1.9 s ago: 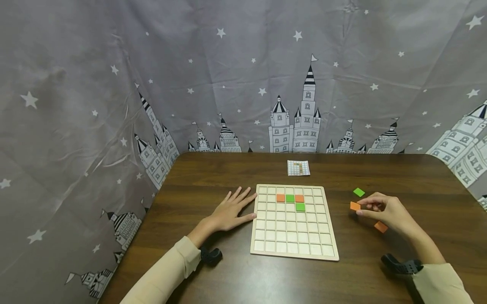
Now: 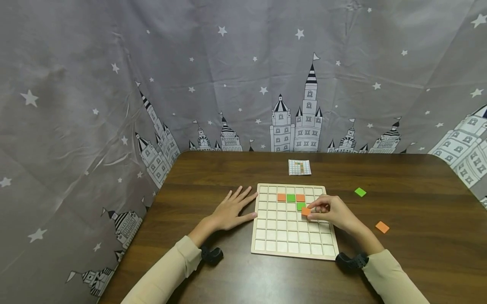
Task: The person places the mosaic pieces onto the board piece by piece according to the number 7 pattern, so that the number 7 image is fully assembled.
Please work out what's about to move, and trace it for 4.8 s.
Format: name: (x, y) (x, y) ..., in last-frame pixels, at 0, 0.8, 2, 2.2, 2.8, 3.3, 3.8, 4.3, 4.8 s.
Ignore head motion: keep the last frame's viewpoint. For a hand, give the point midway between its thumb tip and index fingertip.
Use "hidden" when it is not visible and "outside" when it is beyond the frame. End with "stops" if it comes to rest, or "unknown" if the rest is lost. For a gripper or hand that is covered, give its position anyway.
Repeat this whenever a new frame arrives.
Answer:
right hand: (299, 212) (296, 217) (299, 213) (306, 208) (333, 193) (348, 187) (352, 190) (352, 194) (352, 194)

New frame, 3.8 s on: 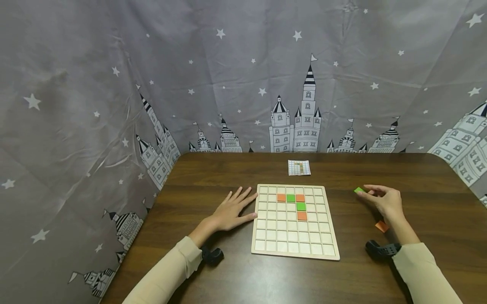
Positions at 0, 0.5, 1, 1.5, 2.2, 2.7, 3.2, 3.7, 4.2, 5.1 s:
green square mosaic tile: (359, 191) (360, 191) (360, 192) (358, 190) (350, 188) (337, 194) (323, 205) (312, 214) (306, 219) (304, 225)
right hand: (351, 189) (352, 193) (352, 193) (351, 191) (342, 189) (330, 196) (315, 207) (304, 214) (298, 221) (296, 225)

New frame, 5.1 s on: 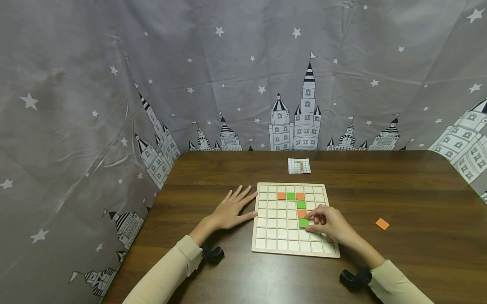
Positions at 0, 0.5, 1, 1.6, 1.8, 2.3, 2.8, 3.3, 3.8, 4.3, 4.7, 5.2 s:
orange square mosaic tile: (383, 224) (383, 224) (383, 224) (383, 224) (383, 224) (383, 224) (383, 224) (382, 223) (382, 224) (383, 223) (381, 220) (373, 214)
right hand: (296, 223) (296, 224) (299, 221) (322, 213) (332, 212) (360, 214) (371, 220) (374, 224) (374, 226) (375, 225) (374, 223) (366, 215)

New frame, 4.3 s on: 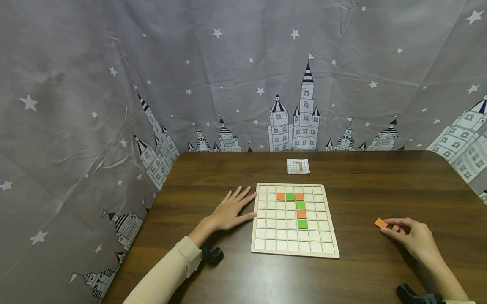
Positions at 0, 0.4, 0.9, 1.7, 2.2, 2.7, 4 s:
orange square mosaic tile: (381, 223) (380, 220) (372, 213) (344, 215) (325, 222) (313, 228) hidden
right hand: (373, 225) (373, 223) (365, 215) (336, 216) (317, 223) (306, 229) unknown

